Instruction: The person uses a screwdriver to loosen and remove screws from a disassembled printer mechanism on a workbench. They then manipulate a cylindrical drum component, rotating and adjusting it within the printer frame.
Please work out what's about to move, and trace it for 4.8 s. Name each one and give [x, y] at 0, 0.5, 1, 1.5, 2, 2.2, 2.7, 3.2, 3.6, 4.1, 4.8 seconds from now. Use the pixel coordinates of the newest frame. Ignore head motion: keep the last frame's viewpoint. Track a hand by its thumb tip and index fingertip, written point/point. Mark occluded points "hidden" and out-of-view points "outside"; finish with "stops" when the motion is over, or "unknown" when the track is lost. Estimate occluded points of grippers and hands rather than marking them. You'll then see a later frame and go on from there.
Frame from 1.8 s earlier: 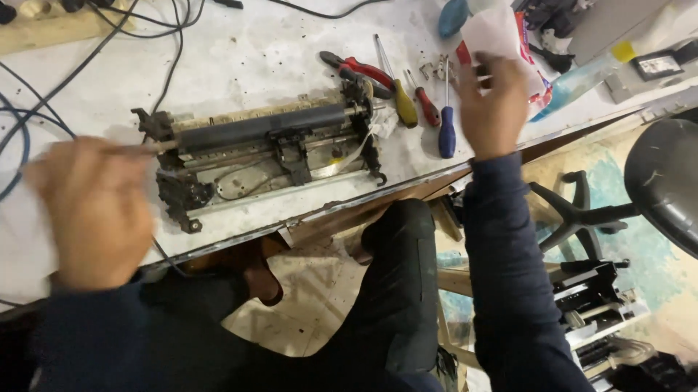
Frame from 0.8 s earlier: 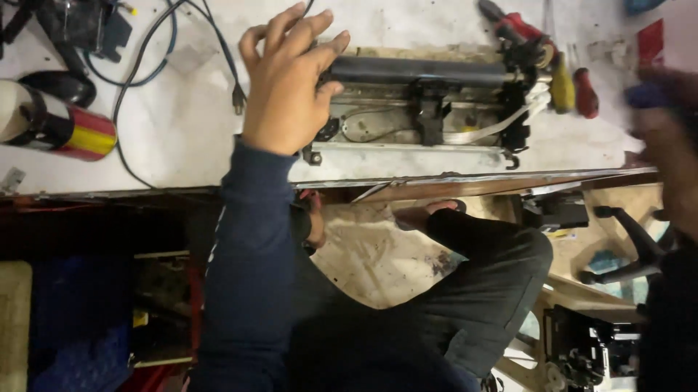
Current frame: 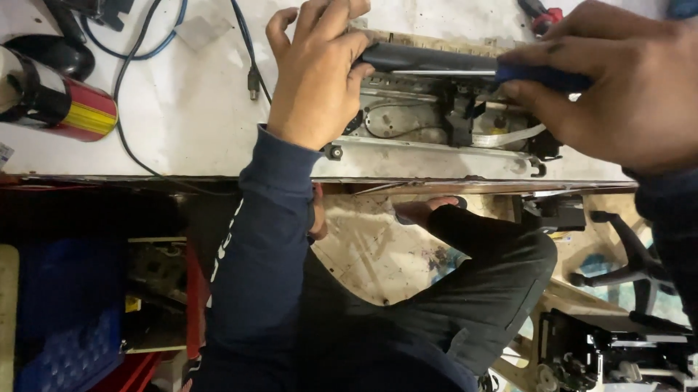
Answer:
blue-handled screwdriver: [504, 74] [479, 79] [462, 73] [469, 71] [463, 69] [462, 71] [463, 55] [475, 67] [471, 68] [478, 62] [460, 64]
printer mechanism with black roller: [436, 103] [437, 104] [437, 102] [437, 99] [436, 97] [436, 97] [435, 96] [435, 97] [434, 97] [435, 97] [445, 88]
left hand: [364, 63]/[368, 51] [371, 66]/[371, 45] [373, 66]/[372, 44] [366, 63]/[366, 45] [366, 64]/[365, 45] [364, 66]/[368, 41] [361, 60]/[363, 44] [362, 67]/[358, 55] [361, 64]/[360, 53] [363, 68]/[360, 56] [351, 54]/[375, 29]
right hand: [509, 81]/[517, 50] [480, 86]/[493, 61] [472, 78]/[479, 57] [469, 80]/[478, 53] [466, 74]/[484, 64] [468, 86]/[474, 57] [470, 68]/[464, 44] [486, 90]/[469, 46] [494, 81]/[471, 50] [486, 84]/[473, 49] [486, 86]/[473, 62]

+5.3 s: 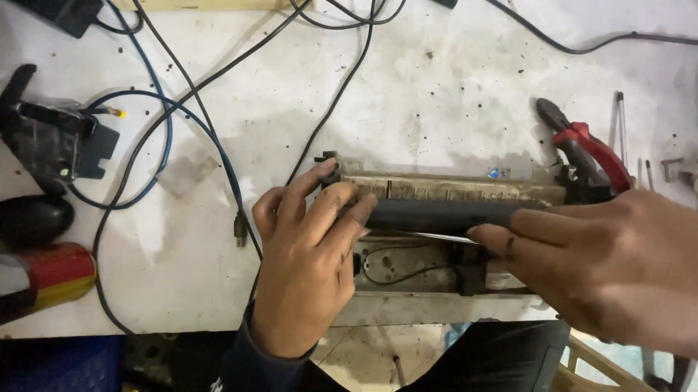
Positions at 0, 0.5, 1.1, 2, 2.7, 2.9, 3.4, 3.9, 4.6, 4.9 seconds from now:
blue-handled screwdriver: [469, 240] [457, 238] [387, 263] [409, 264] [438, 246] [439, 248] [424, 254] [615, 285] [478, 238] [479, 236]
printer mechanism with black roller: [449, 245] [458, 247] [405, 255] [440, 263] [440, 262] [443, 257] [442, 262] [453, 263] [461, 255] [462, 254]
left hand: [353, 222]/[373, 205] [347, 231]/[377, 203] [347, 230]/[370, 205] [348, 231]/[369, 215] [347, 227]/[371, 208] [353, 230]/[371, 204] [347, 230]/[374, 209] [335, 238]/[371, 208] [339, 233]/[367, 217] [338, 234]/[367, 218]
right hand: [514, 256]/[477, 234] [564, 240]/[467, 224] [476, 278]/[547, 322] [460, 259]/[475, 265] [481, 258]/[477, 262] [460, 272]/[452, 247] [500, 276]/[471, 252] [602, 339]/[659, 275] [455, 242]/[510, 260] [454, 242]/[530, 248]

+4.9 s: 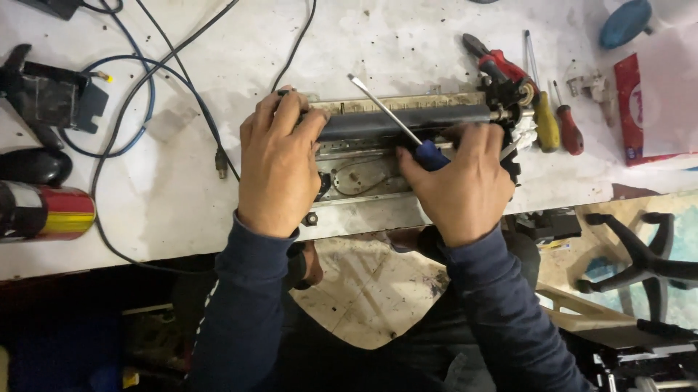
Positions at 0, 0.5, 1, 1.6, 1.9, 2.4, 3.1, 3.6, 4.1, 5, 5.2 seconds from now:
blue-handled screwdriver: [418, 142] [413, 152] [374, 158] [551, 155] [501, 160] [474, 152] [473, 148] [467, 139] [466, 146] stops
left hand: [301, 146]/[321, 125] [326, 132]/[310, 76] [336, 132]/[325, 99] [357, 144]/[350, 103] [362, 146]/[358, 120] [360, 146]/[357, 121] [363, 147]/[358, 120] stops
right hand: [400, 153]/[457, 142] [401, 154]/[446, 155] [361, 173]/[404, 165] [555, 167]/[549, 150] [517, 164]/[510, 159] [484, 156]/[475, 142] [480, 159]/[479, 142] [483, 153]/[472, 133] [479, 165]/[476, 154] [475, 160]/[463, 145] [472, 160]/[463, 148]

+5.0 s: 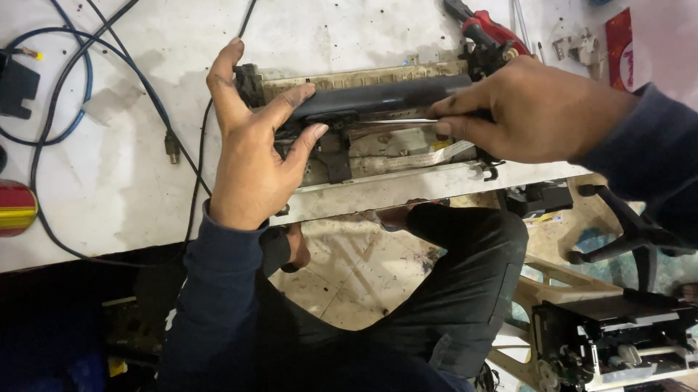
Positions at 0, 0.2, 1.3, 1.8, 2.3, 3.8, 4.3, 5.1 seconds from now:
blue-handled screwdriver: [436, 120] [433, 122] [482, 105] [488, 108] [485, 117] [529, 122] [534, 112] [532, 113]
right hand: [446, 134]/[435, 118] [442, 134]/[435, 121] [494, 111]/[490, 104] [510, 121]/[489, 104] [502, 128]/[488, 124] [545, 133]/[542, 124] [543, 126]/[534, 113] [541, 122]/[530, 109]

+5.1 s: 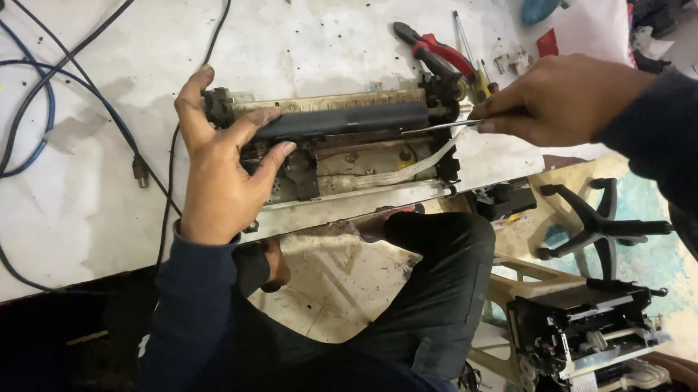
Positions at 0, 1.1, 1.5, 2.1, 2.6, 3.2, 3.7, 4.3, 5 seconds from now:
blue-handled screwdriver: [478, 121] [551, 132] [524, 121] [520, 126] stops
printer mechanism with black roller: [335, 152] [347, 159] [347, 154] [345, 152] [342, 152] [340, 151] [342, 151] [341, 152] [350, 153]
left hand: [290, 142]/[279, 119] [289, 142]/[276, 120] [293, 155]/[268, 162] [260, 154]/[234, 153] [268, 150]/[238, 123] [261, 147]/[251, 143] [265, 152]/[254, 132] [267, 143]/[261, 121] [320, 151]/[298, 144]
right hand: [486, 128]/[477, 117] [551, 146]/[555, 132] [521, 131]/[533, 119] [413, 158]/[425, 169] [362, 151]/[393, 116] [343, 139]/[356, 111] [342, 145]/[358, 102] [342, 138]/[352, 107] [438, 166]/[462, 149]

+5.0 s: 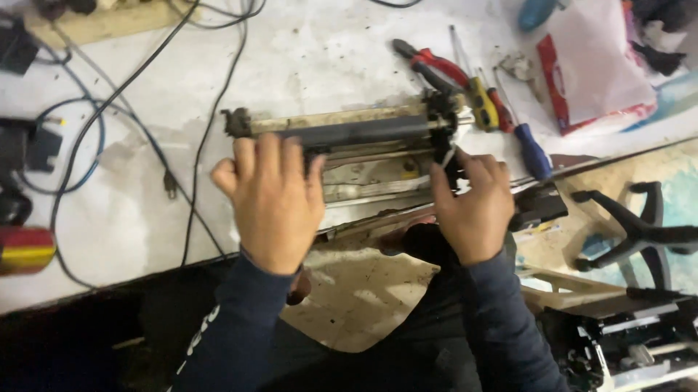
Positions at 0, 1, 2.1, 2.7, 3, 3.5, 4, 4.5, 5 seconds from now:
printer mechanism with black roller: [347, 161] [351, 157] [355, 160] [353, 163] [362, 161] [361, 162] [354, 162] stops
left hand: [317, 159]/[296, 153] [399, 146]/[388, 126] [386, 143]/[380, 152] [376, 150]/[362, 152] [338, 152]/[316, 157] [326, 161]/[305, 162] [272, 163]/[268, 161] [267, 167]/[252, 175] [270, 161]/[259, 176]
right hand: [434, 170]/[456, 153] [444, 169]/[455, 158] [464, 168]/[481, 148] [423, 155]/[440, 148] [415, 155]/[439, 150] [420, 153]/[439, 149] [415, 144]/[431, 142] [401, 156]/[412, 148] [393, 155]/[400, 146]

